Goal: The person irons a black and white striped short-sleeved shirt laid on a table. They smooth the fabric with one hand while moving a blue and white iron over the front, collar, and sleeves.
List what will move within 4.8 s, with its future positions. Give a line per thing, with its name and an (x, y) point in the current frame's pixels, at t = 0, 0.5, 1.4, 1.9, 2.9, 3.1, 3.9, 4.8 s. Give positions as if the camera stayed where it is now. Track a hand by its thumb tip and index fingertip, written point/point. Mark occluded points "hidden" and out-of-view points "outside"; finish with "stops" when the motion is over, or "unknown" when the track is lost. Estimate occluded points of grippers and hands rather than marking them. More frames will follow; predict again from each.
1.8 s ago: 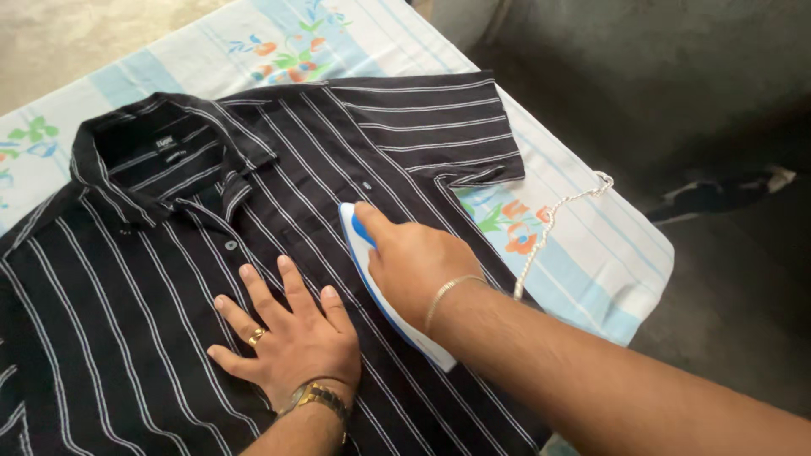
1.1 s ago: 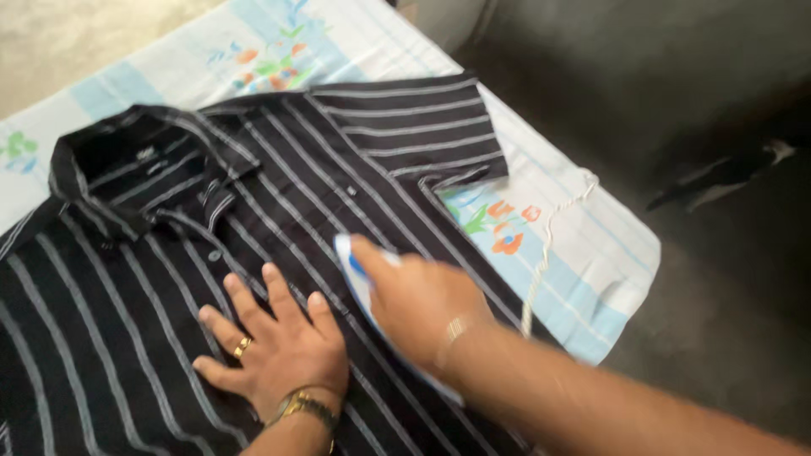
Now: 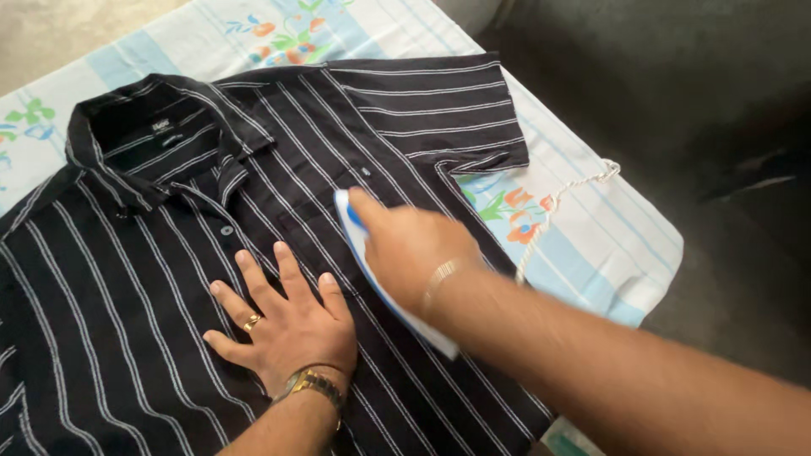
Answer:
blue and white iron: (392, 275) (411, 290) (421, 296) (445, 317) (458, 295) (444, 323) (421, 336) (436, 339)
left hand: (325, 281)/(277, 249) (323, 279)/(274, 248) (326, 275)/(274, 246) (331, 272)/(283, 244) (333, 277)/(284, 251) (331, 278)/(285, 252) (325, 272)/(288, 242) (299, 270)/(266, 234)
right hand: (376, 236)/(358, 197) (390, 258)/(379, 214) (424, 266)/(398, 213) (433, 287)/(423, 247) (439, 255)/(441, 209) (425, 292)/(417, 245) (400, 303)/(380, 251) (412, 306)/(395, 255)

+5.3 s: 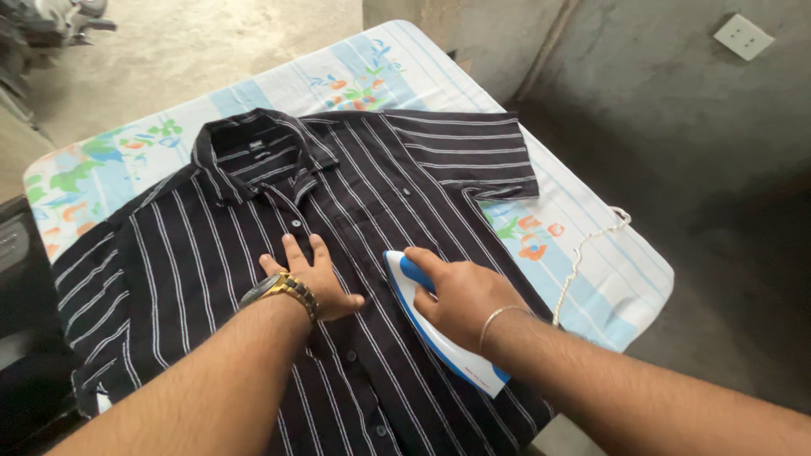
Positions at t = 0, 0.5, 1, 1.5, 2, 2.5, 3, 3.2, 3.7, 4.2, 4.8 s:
blue and white iron: (441, 324) (443, 324) (435, 325) (438, 332) (430, 316) (428, 304) (418, 265) (415, 258) (407, 237) (390, 247) (264, 281)
left hand: (363, 302)/(311, 236) (363, 307)/(311, 233) (369, 305)/(301, 236) (370, 298)/(307, 228) (368, 300)/(312, 220) (364, 302)/(335, 223) (365, 300)/(333, 217) (361, 303)/(333, 218) (357, 304)/(333, 219) (351, 296)/(308, 220) (247, 327)/(197, 307)
right hand: (421, 294)/(413, 252) (419, 292)/(415, 251) (418, 297)/(408, 255) (416, 298)/(412, 258) (410, 280)/(405, 249) (408, 268)/(411, 232) (396, 230)/(394, 198) (389, 222)/(390, 185) (378, 203)/(379, 173) (355, 215)/(355, 179) (224, 263)/(191, 237)

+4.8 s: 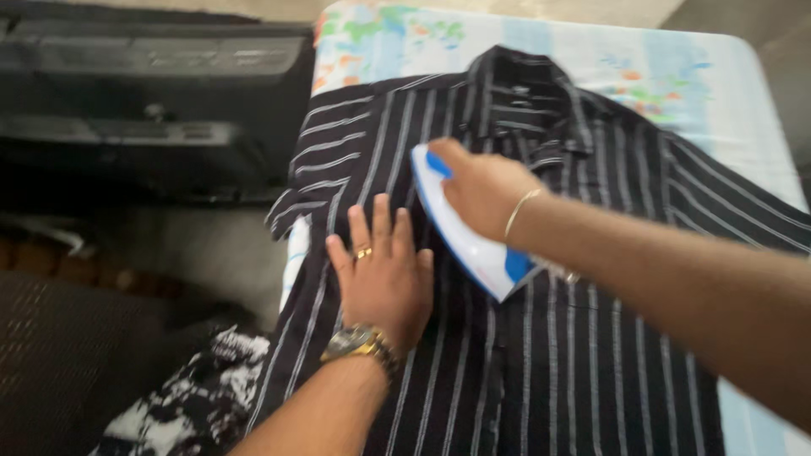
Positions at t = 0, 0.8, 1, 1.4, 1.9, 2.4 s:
blue and white iron: (465, 223) (464, 169) (468, 179) (466, 177) (473, 168) (474, 160)
left hand: (428, 252)/(399, 207) (422, 224)/(394, 175) (422, 223)/(394, 174) (420, 218)/(392, 173) (413, 219)/(390, 172) (419, 220)/(397, 172)
right hand: (446, 186)/(433, 144) (446, 117)/(442, 88) (454, 140)/(445, 110) (440, 130)/(438, 97) (452, 116)/(453, 87) (457, 105)/(457, 76)

